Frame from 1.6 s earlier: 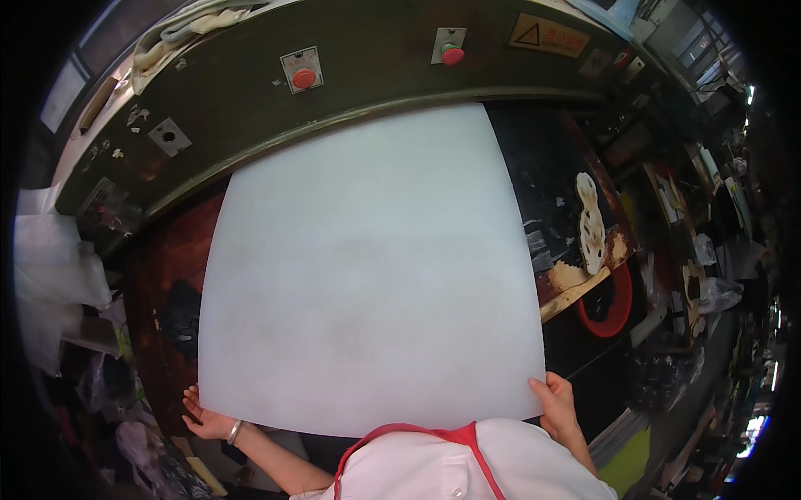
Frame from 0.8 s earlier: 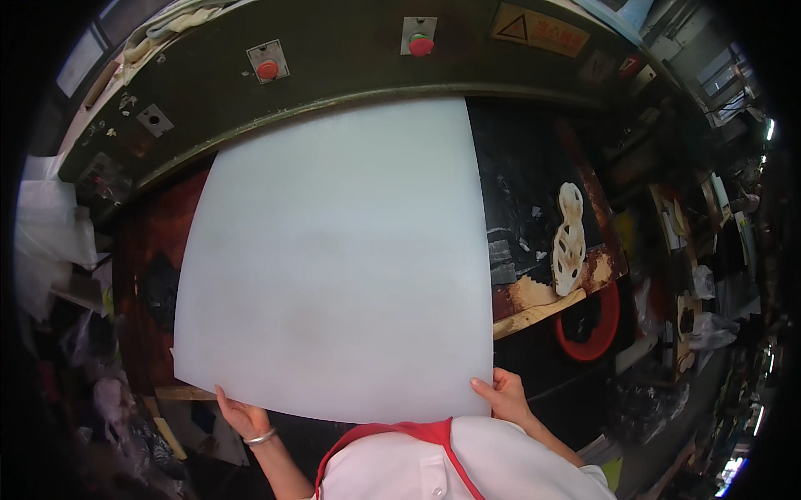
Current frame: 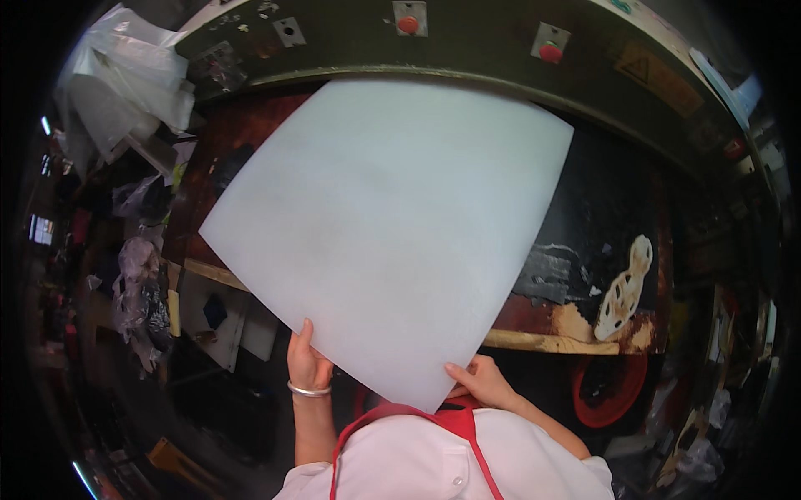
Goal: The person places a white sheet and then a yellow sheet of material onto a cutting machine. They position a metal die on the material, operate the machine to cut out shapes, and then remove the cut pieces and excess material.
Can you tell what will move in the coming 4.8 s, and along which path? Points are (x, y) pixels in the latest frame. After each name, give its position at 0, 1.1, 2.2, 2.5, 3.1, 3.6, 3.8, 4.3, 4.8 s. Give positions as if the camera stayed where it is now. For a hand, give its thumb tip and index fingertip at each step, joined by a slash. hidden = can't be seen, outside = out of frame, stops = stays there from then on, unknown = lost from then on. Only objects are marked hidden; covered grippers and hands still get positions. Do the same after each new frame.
large white cutting board: (386, 222) (365, 198) (449, 212) (433, 214) (437, 228) (412, 228) (406, 221) (429, 213) (441, 207)
left hand: (306, 318)/(312, 303) (245, 295)/(256, 290) (263, 225)/(275, 228) (240, 282)/(263, 274) (231, 302)/(251, 291) (246, 301)/(259, 289) (253, 301)/(261, 286) (247, 284)/(254, 271) (239, 257)/(247, 259)
right hand: (446, 368)/(440, 363) (514, 191)/(508, 195) (569, 342)/(578, 329) (564, 347)/(569, 332) (553, 349)/(558, 335) (609, 345)/(596, 332) (627, 332)/(616, 324) (604, 325)/(597, 325) (558, 326)/(565, 330)

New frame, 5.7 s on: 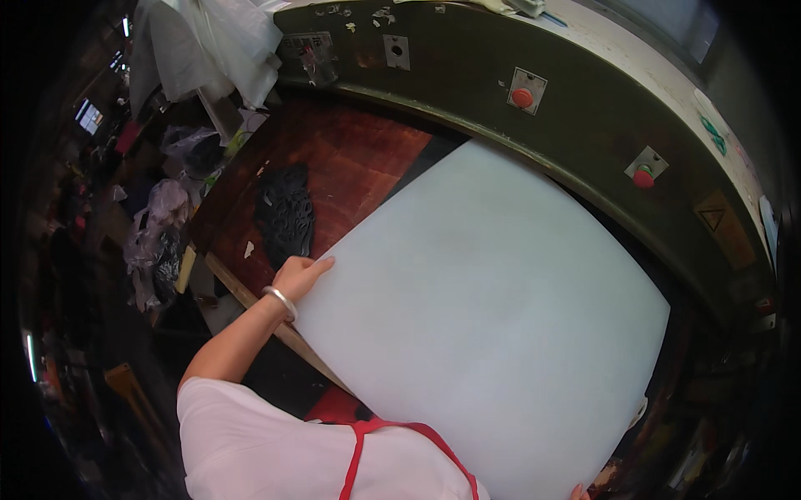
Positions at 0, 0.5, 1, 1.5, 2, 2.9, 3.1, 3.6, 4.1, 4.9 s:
large white cutting board: (488, 312) (467, 290) (437, 296) (438, 279) (479, 295) (508, 255) (504, 255) (497, 254) (480, 256) (448, 250)
left hand: (330, 261)/(322, 274) (371, 188)/(369, 167) (298, 324)/(328, 332) (289, 333)/(304, 322) (350, 351)/(362, 339) (410, 197)/(390, 190) (390, 195)/(376, 203) (383, 226)/(377, 222) (328, 255)/(308, 249) (316, 361)/(305, 340)
right hand: (577, 484)/(573, 483) (493, 485)/(492, 472) (325, 394)/(326, 380) (568, 399)/(571, 386) (607, 448)/(603, 434) (585, 379)/(579, 372) (577, 379)/(571, 372) (574, 382)/(570, 378) (553, 399)/(536, 411) (391, 274)/(401, 245)

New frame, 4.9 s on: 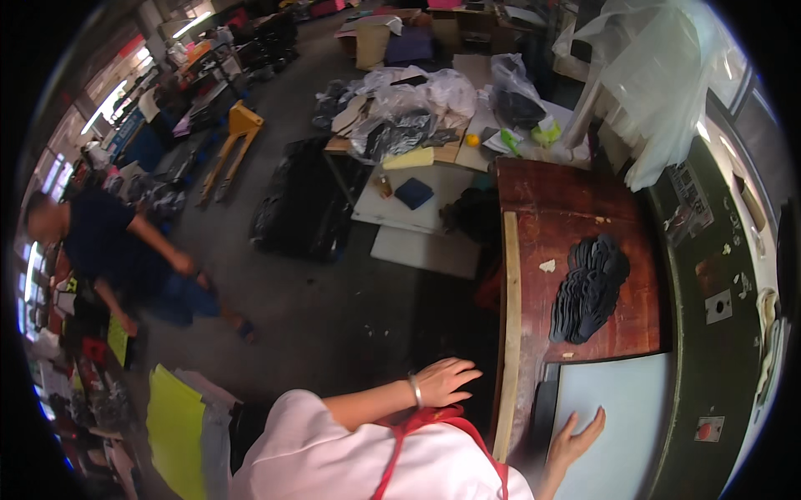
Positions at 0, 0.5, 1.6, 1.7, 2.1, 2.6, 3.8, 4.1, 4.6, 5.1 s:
stack of black cut pieces: (589, 287) (589, 283) (612, 272) (615, 267) (553, 117) (388, 98) (356, 100) (359, 114) (350, 101) (343, 97)
green-handled tool: (509, 141) (509, 141) (509, 141) (509, 141) (509, 141) (507, 132) (438, 97) (430, 100) (450, 122) (520, 143)
left hand: (466, 397)/(476, 374) (465, 300)/(477, 283) (574, 301)/(607, 287) (588, 287)/(616, 274) (544, 132)/(549, 106) (381, 113)/(371, 102) (338, 112)/(330, 107) (341, 119)/(330, 115) (335, 105)/(316, 99) (325, 102)/(312, 102)
right hand: (578, 415)/(603, 408) (564, 330)/(591, 333) (594, 289)/(606, 308) (597, 280)/(614, 295) (613, 241)/(620, 237) (507, 156)/(516, 147) (455, 113)/(445, 104) (443, 119)/(443, 114) (468, 135)/(464, 128) (519, 152)/(527, 140)

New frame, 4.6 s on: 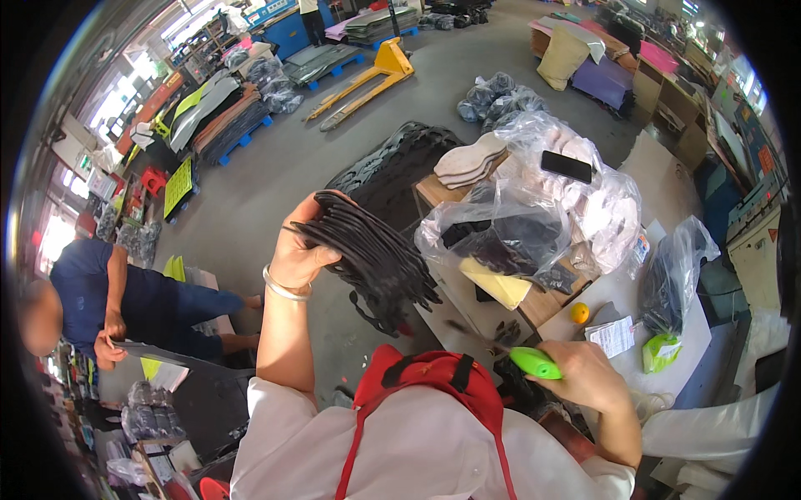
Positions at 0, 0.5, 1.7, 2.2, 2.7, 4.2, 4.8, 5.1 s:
stack of black cut pieces: (372, 259) (375, 223) (441, 196) (417, 183) (468, 200) (518, 248) hidden hidden
green-handled tool: (528, 361) (625, 343) hidden (625, 347) stops
clear plastic bag of black pieces: (498, 237) (498, 237) (498, 237) (502, 247) (517, 238) (514, 231) (498, 244) (491, 245)
left hand: (341, 255)/(340, 195) (347, 213)/(332, 196) (452, 210)/(439, 178) (406, 187)/(393, 155) (439, 174)/(432, 166) (542, 269)/(548, 244) (397, 213)/(400, 208) (418, 224)/(426, 219)
right hand: (544, 373)/(551, 356) (617, 342)/(638, 335) (583, 194)/(583, 186) (596, 248)/(561, 230) (600, 220)/(558, 204) (621, 229)/(592, 208) (588, 228)/(579, 219) (547, 258)/(557, 262)

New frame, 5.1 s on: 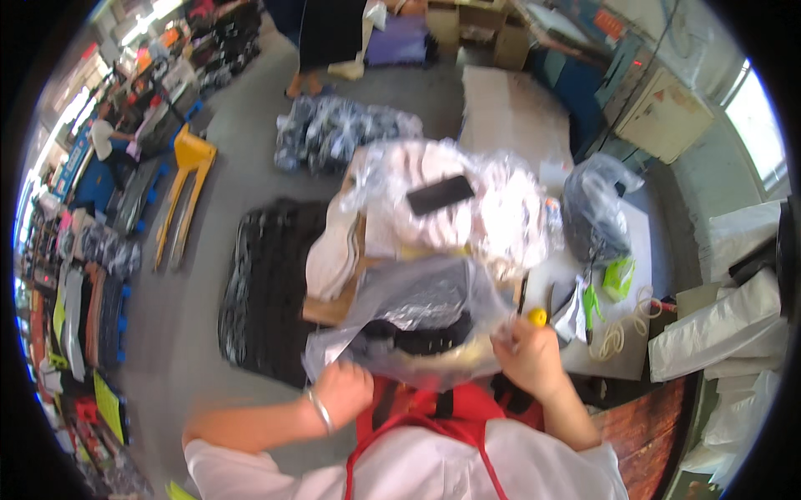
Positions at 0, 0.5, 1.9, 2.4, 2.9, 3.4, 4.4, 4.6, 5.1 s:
clear plastic bag of black pieces: (416, 322) (421, 298) (642, 229) (601, 216) (611, 213) stops
left hand: (352, 392)/(354, 380) (398, 346)/(408, 335) (560, 344)/(554, 312) (407, 380)/(409, 370) (417, 369)/(420, 361) (410, 377)/(419, 372) outside outside outside
right hand: (499, 344)/(511, 341) (440, 351)/(442, 337) (691, 108)/(680, 129) (636, 154)/(632, 166) (672, 419)/(688, 391) unknown

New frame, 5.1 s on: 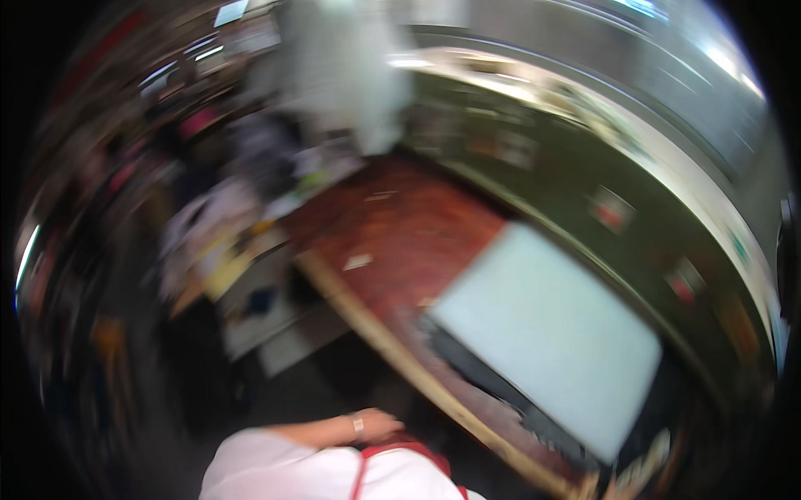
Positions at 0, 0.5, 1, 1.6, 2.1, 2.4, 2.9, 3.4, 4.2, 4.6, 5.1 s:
cream sole-shaped cutting die: (645, 465) hidden hidden (225, 321) (171, 271) stops
gray pointed metal cutting die: (241, 242) (241, 242) (241, 242) (241, 242) (241, 242) (241, 242) (241, 242) (248, 244) (172, 208) (182, 247) (241, 430)
left hand: (393, 436)/(395, 430) (355, 409)/(356, 405) (257, 375)/(260, 371) (211, 348)/(212, 342) (203, 352)/(206, 351) (194, 362)/(197, 362) (190, 343)/(192, 339) unknown
right hand: (626, 469)/(644, 470) (536, 392)/(550, 370) (363, 360)/(378, 340) (235, 326)/(238, 332) (182, 293)/(184, 277) (185, 295)/(185, 277) (253, 269)/(265, 257) (249, 269)/(268, 251) (202, 221)/(199, 217) (219, 282)/(216, 262) (291, 466)/(290, 426)

